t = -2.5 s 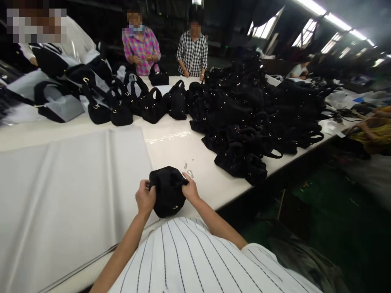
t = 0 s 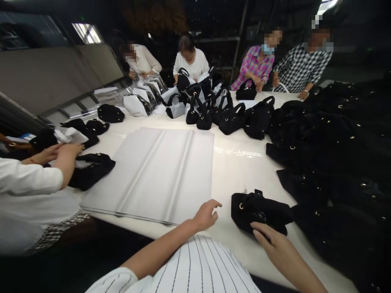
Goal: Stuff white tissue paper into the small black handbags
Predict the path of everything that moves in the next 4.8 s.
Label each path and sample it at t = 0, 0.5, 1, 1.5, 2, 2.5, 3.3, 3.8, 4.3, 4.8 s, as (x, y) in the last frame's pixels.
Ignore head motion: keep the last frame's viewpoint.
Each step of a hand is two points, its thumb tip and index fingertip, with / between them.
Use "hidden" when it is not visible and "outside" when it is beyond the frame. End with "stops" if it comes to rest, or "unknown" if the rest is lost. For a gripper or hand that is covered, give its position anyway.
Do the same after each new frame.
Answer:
white tissue paper sheet: (156, 173) (156, 173) (156, 173) (156, 173) (151, 177) (167, 185) (169, 189) (172, 156) (226, 119) (300, 176)
left hand: (216, 215)/(223, 208) (185, 219)/(188, 215) unknown

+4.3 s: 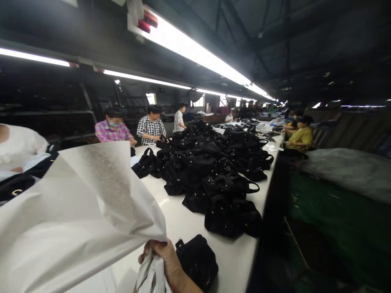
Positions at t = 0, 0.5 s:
white tissue paper sheet: (86, 216) (186, 209)
right hand: (154, 239)/(152, 245) (206, 242)/(201, 236)

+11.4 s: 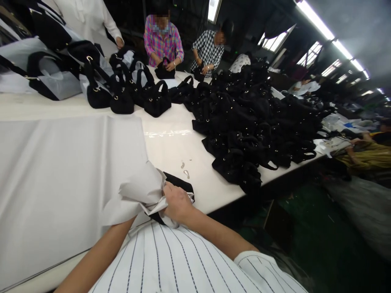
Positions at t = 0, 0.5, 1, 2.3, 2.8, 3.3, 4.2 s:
small black handbag: hidden hidden (171, 193) (163, 185) (162, 189) (166, 189) (163, 189)
white tissue paper sheet: (142, 195) (145, 205) (159, 192) hidden (164, 192) (166, 187) (170, 178)
right hand: (165, 206)/(163, 192) (164, 203)/(162, 201) (162, 199)/(159, 197) unknown

